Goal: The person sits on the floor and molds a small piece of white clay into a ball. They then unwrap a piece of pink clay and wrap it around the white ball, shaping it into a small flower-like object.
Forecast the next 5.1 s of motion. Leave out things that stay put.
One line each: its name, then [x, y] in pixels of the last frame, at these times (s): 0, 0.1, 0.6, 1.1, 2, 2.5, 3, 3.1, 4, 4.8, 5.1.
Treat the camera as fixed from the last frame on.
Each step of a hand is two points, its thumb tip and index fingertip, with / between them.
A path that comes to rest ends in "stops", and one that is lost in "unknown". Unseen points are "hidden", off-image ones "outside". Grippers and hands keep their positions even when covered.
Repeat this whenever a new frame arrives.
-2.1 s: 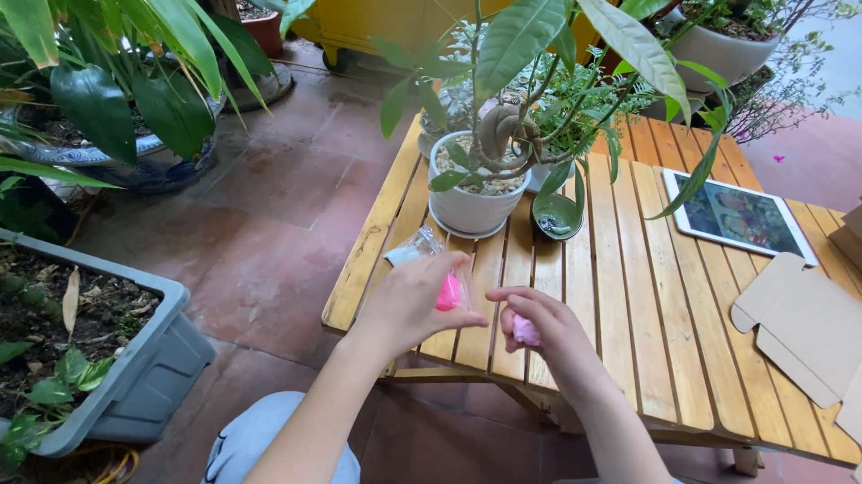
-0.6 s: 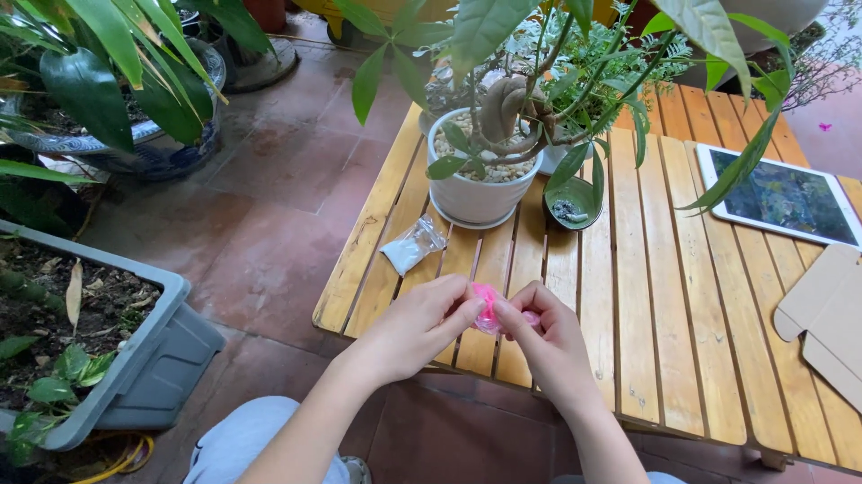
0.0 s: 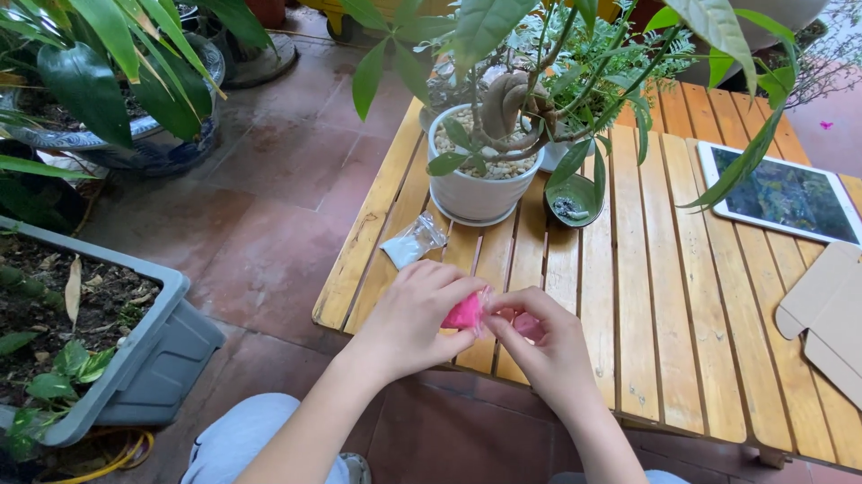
pale pink clay lump: [527, 324] [528, 325] [518, 330] [526, 329] [539, 328] [535, 331] [536, 338] [537, 334] [527, 337] [542, 336] [551, 329]
left hand: [476, 329]/[484, 296] [479, 325]/[486, 292] [482, 338]/[490, 303] [478, 328]/[479, 282] [473, 324]/[476, 277] [468, 317]/[474, 274] [471, 318]/[472, 271] [472, 319]/[469, 271] [482, 337]/[484, 300] [473, 324]/[453, 285] [493, 316]/[471, 302]
right hand: [490, 319]/[486, 313] [485, 321]/[486, 308] [482, 320]/[477, 318] [519, 295]/[492, 303] [546, 288]/[502, 275] [539, 305]/[499, 270] [545, 286]/[492, 333] [539, 287]/[496, 317] [486, 326]/[488, 323] [493, 326]/[502, 280] [507, 307]/[527, 269]

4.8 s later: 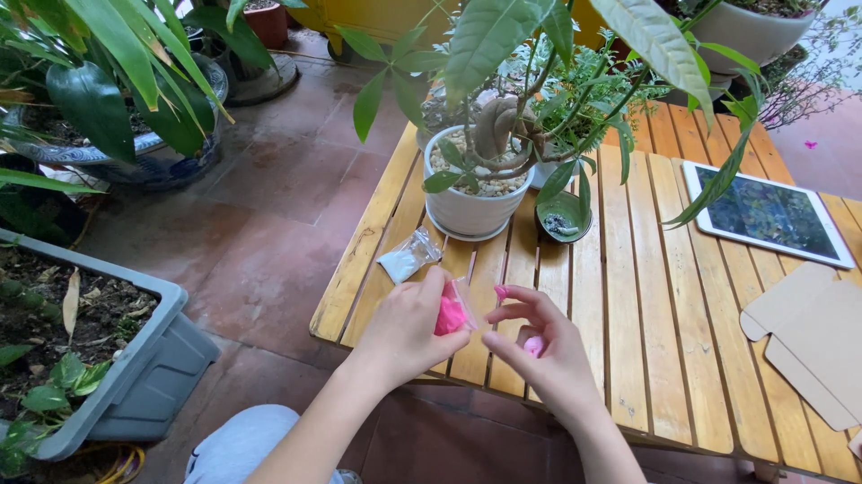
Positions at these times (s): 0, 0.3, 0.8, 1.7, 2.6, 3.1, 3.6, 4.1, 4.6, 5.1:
small plastic bag of bright pink clay: [453, 312] [461, 316] [471, 340] [470, 342] [412, 268] [413, 283] [416, 288] [407, 281] stops
pale pink clay lump: [533, 346] [542, 338] [538, 340] [531, 343] [501, 298] [500, 296] [510, 308] [503, 277] [475, 284] [484, 294]
left hand: [467, 334]/[449, 297] [487, 325]/[466, 312] [480, 316]/[477, 326] [478, 319]/[473, 328] [392, 247]/[407, 235] [402, 256]/[398, 250] [408, 260]/[400, 248] [486, 314]/[481, 293] [461, 287]/[483, 295] [466, 290]/[490, 296]
right hand: [486, 335]/[496, 292] [500, 317]/[519, 281] [497, 327]/[521, 282] [486, 328]/[512, 290] [499, 311]/[514, 268] [503, 303]/[494, 279] [499, 309]/[491, 311] [479, 327]/[500, 273] [473, 335]/[484, 279] [513, 306]/[498, 278]

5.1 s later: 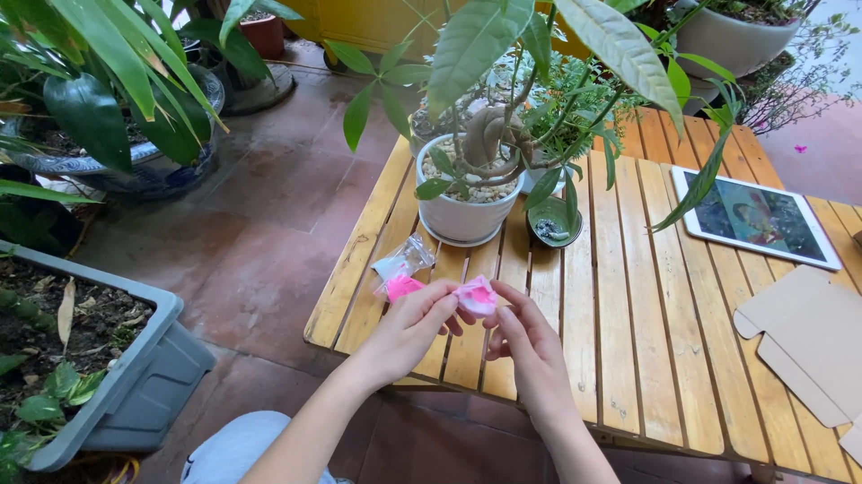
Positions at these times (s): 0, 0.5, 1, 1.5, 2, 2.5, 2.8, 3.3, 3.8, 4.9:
pale pink clay lump: [475, 298] [487, 311] [474, 310] [480, 316] [476, 312] [476, 306] [484, 311] [484, 314] [479, 308] [480, 307]
left hand: [457, 295]/[481, 301] [457, 318]/[468, 300] [464, 301]/[467, 293] [467, 311]/[474, 294] [474, 306]/[464, 293] [474, 307]/[465, 279] [476, 306]/[473, 288] [468, 311]/[487, 297] [473, 314]/[466, 315] [479, 310]/[484, 318]
right hand: [504, 310]/[490, 283] [497, 310]/[489, 307] [491, 319]/[476, 307] [497, 313]/[480, 312] [475, 319]/[481, 301] [469, 328]/[473, 297] [471, 324]/[481, 303] [482, 321]/[475, 318] [484, 315]/[485, 306] [487, 314]/[487, 309]

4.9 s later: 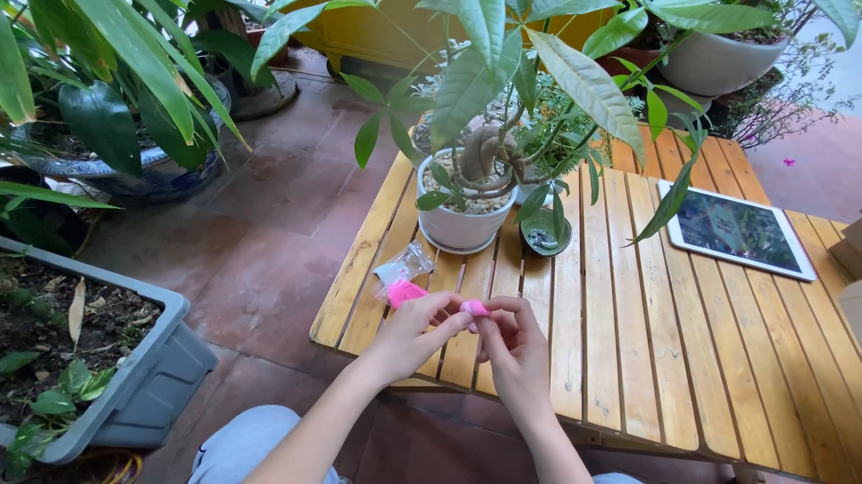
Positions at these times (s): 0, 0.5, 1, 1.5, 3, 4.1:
left hand: [473, 313]/[478, 321] [466, 301]/[472, 301] [458, 297]/[472, 303] [448, 289]/[458, 302] [475, 320]/[482, 319] [478, 321]/[486, 305]
right hand: [481, 317]/[481, 312] [488, 322]/[466, 307] [469, 318]/[458, 319] [497, 303]/[484, 306] [476, 314]/[470, 299] [480, 312]/[474, 296]

